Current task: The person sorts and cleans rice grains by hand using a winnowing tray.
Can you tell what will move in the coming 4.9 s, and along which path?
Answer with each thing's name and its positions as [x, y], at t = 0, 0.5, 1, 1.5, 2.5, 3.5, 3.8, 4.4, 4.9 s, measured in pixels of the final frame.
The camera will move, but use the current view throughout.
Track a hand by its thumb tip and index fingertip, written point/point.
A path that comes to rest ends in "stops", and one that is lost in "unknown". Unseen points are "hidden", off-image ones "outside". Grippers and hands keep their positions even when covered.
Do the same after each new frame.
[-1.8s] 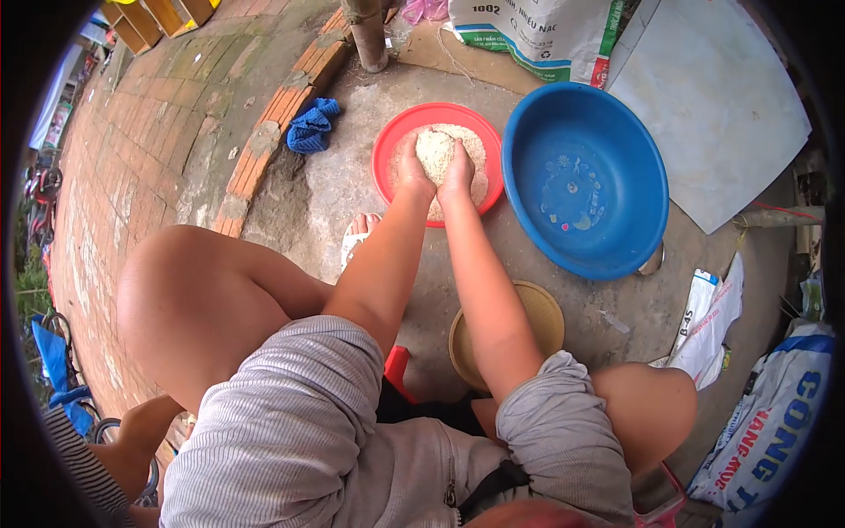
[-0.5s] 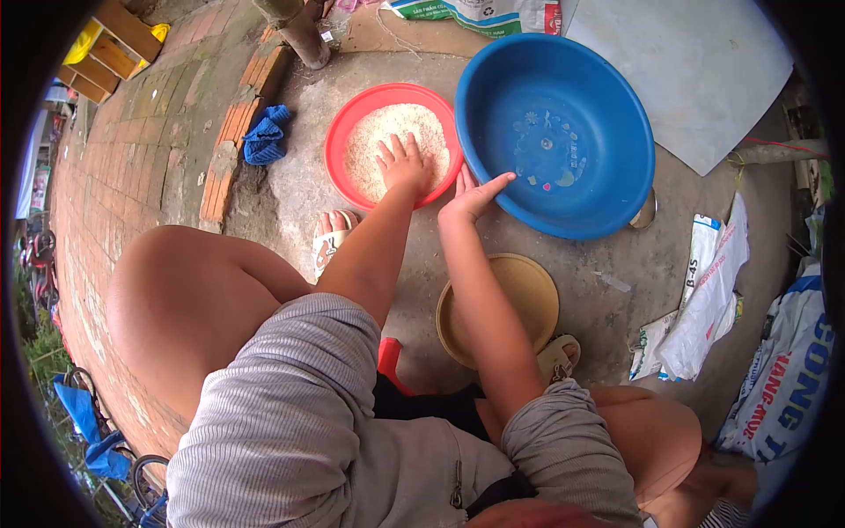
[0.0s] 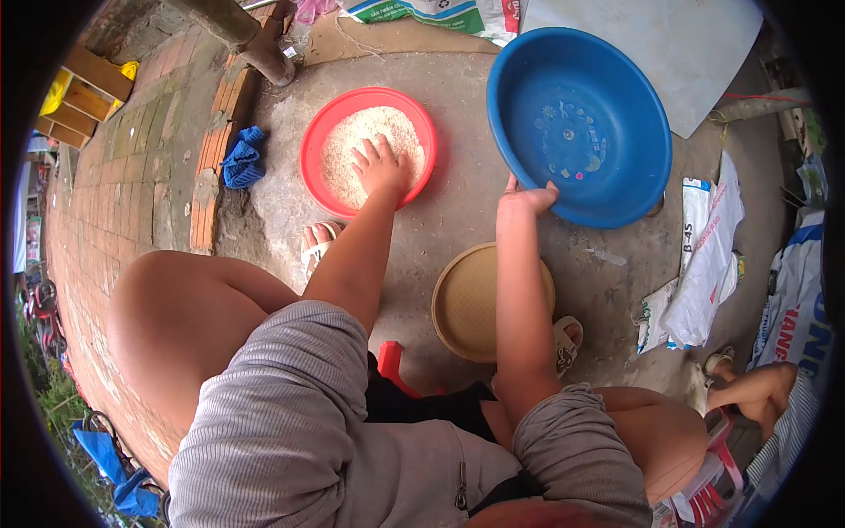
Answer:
blue plastic basin: [580, 128] [608, 139] stops
round woven winnowing tray: [492, 302] [491, 304] [489, 233] stops
left hand: [403, 152]/[379, 135] [404, 167]/[387, 151] [371, 159]/[365, 169] [486, 180]/[477, 197] [500, 174]/[503, 190] [343, 151]/[357, 150] [366, 148]/[376, 145] [352, 138]/[367, 133] [414, 144]/[431, 142]
right hand: [554, 183]/[538, 179] [529, 256]/[547, 254] [545, 222]/[555, 226] [511, 189]/[485, 188] [507, 192]/[501, 201] [393, 141]/[400, 137] [402, 137]/[401, 138] [399, 131]/[387, 130] [469, 153]/[451, 147]

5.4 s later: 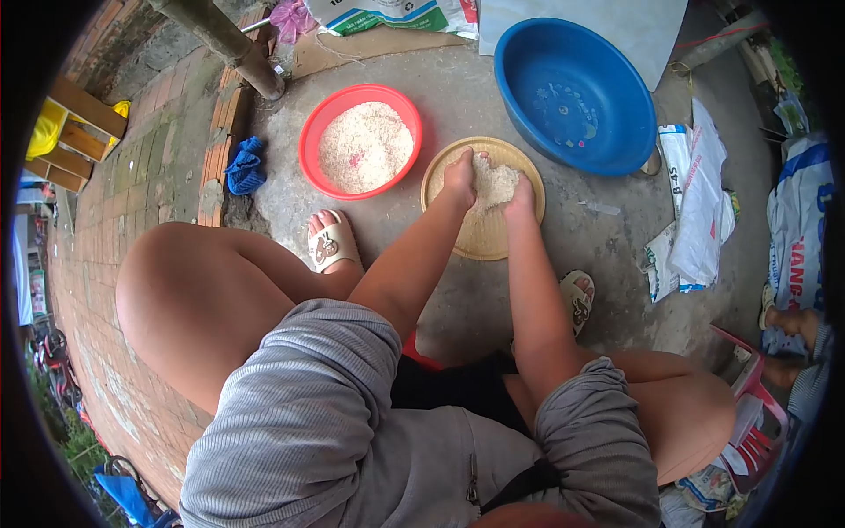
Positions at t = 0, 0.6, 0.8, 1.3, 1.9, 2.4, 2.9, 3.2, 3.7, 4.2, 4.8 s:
left hand: [467, 148]/[482, 152] [429, 120]/[426, 125] [360, 133]/[371, 132] [359, 151]/[366, 155] [350, 133]/[365, 128] [412, 112]/[431, 122] [482, 114]/[485, 132] [525, 112]/[513, 136] [530, 126]/[509, 137] [531, 157]/[526, 153] [453, 153]/[439, 147]
right hand: [524, 169]/[505, 159] [482, 151]/[482, 157] [424, 130]/[416, 131] [376, 145]/[389, 139] [391, 119]/[382, 123] [469, 117]/[454, 118] [509, 134]/[495, 141] [504, 149]/[504, 154] [514, 155]/[508, 143] [516, 174]/[518, 145] [530, 175]/[542, 167]

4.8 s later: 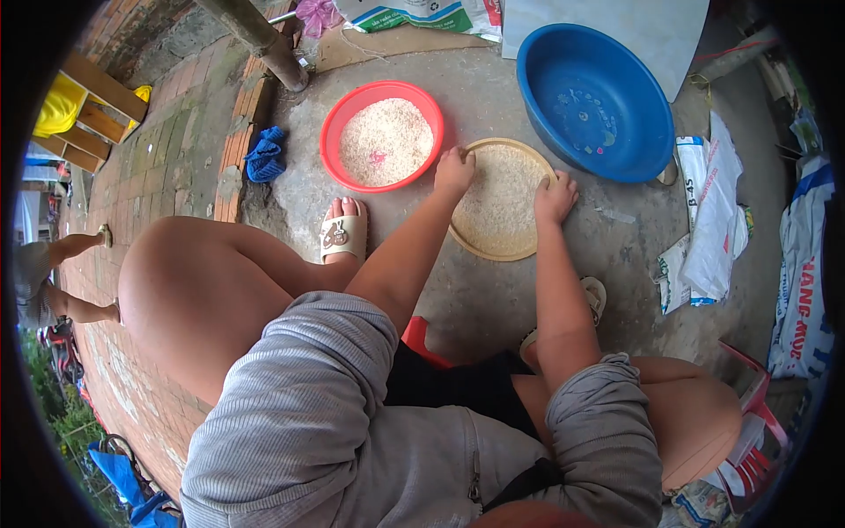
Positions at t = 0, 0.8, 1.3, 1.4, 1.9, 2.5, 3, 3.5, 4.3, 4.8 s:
round woven winnowing tray: [499, 199] [485, 203] [512, 201] [486, 195] [484, 192] [467, 193] [475, 195] [487, 195] [473, 196] [470, 196]
left hand: [473, 152]/[460, 145] [435, 180]/[422, 181] [460, 176]/[449, 181] [433, 169]/[424, 175] [432, 162]/[422, 169] [413, 164]/[404, 174] [424, 164]/[415, 172] [436, 162]/[428, 170] [419, 180]/[412, 179] [511, 178]/[507, 155]
right hand: [548, 178]/[560, 171] [543, 198]/[550, 204] [568, 201]/[571, 207] [543, 194]/[548, 199] [543, 190]/[546, 198] [527, 187]/[531, 194] [534, 195]/[538, 201] [545, 196]/[548, 202] [530, 185]/[534, 190] [534, 183]/[536, 189]

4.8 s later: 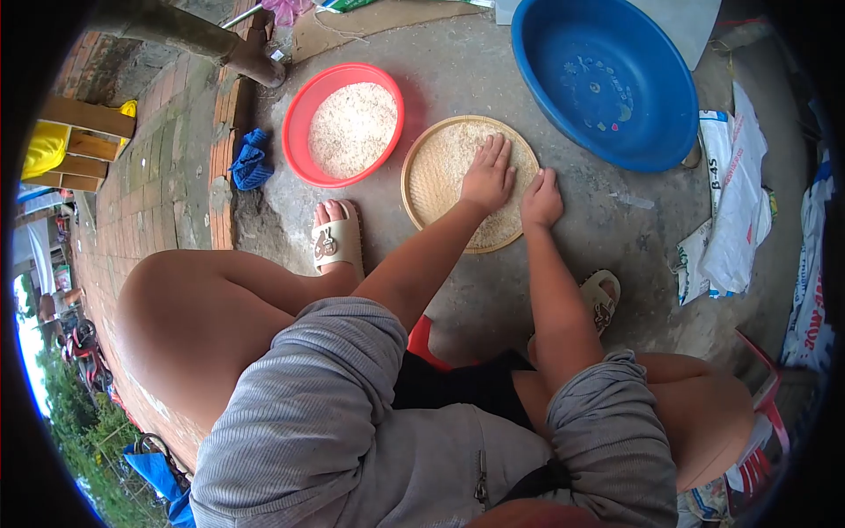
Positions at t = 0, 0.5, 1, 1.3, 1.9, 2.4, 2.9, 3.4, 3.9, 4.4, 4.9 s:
small metal bowl: [688, 154] [688, 154] [688, 154] [688, 154] [688, 154] [688, 154] [688, 154] [688, 154] [704, 170] [642, 190] [567, 163]
left hand: [513, 167]/[507, 141] [519, 217]/[514, 213] [489, 65]/[484, 93] [452, 10]/[458, 46] [476, 51]/[456, 75] [479, 149]/[476, 141] [484, 161]/[484, 136] [483, 161]/[485, 136] [484, 160]/[485, 136] [483, 160]/[482, 135] [489, 147]/[483, 155]
right hand: [540, 171]/[543, 176] [545, 171]/[547, 177] [506, 111]/[490, 108] [478, 84]/[452, 75] [472, 106]/[460, 114] [480, 164]/[481, 155] [628, 180]/[627, 186] [637, 174]/[640, 173] [685, 170]/[692, 176] [624, 180]/[624, 184] [546, 184]/[566, 181]

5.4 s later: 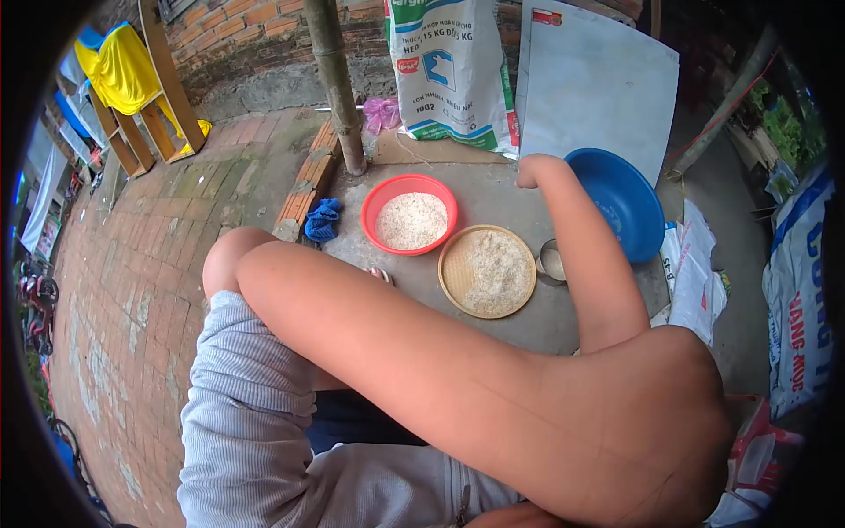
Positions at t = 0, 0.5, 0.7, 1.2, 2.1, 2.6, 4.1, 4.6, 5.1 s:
left hand: [667, 448]/[644, 440] outside [474, 463]/[462, 454] [494, 186]/[492, 190] [488, 248]/[492, 251] [466, 236]/[477, 238] [469, 243]/[477, 246] [462, 241]/[470, 242] [459, 240]/[468, 241]
right hand: [524, 182]/[525, 176] [506, 179]/[513, 169] [515, 187]/[521, 172] [541, 215]/[535, 214] [477, 268]/[478, 265] [508, 245]/[507, 241] [494, 244]/[492, 240] [488, 242]/[487, 236] [480, 238]/[478, 230]

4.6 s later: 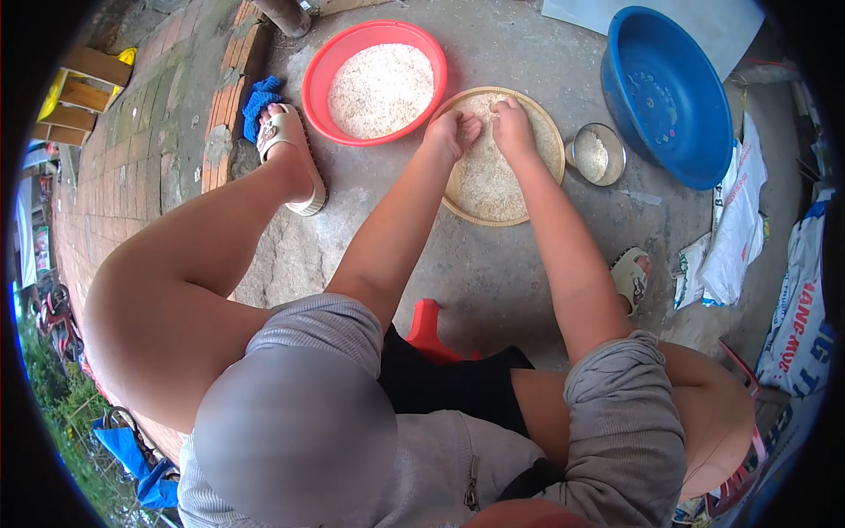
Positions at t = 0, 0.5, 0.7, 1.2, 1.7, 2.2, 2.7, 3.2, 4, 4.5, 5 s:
left hand: [458, 112]/[470, 113] [453, 110]/[467, 113] [451, 111]/[464, 115] [456, 112]/[468, 115] [478, 118]/[492, 125] [511, 127]/[522, 138] [568, 147]/[545, 148] [514, 92]/[504, 94] [505, 210]/[503, 209] [493, 200]/[495, 201] [522, 169]/[523, 164]
right hand: [498, 116]/[495, 107] [484, 113]/[481, 101] [478, 126]/[475, 117] [511, 147]/[511, 135] [549, 154]/[545, 137] [512, 149]/[510, 134] [544, 141]/[532, 132] [597, 124]/[597, 132] [523, 146]/[533, 164] [535, 127]/[524, 139] [542, 180]/[531, 180]

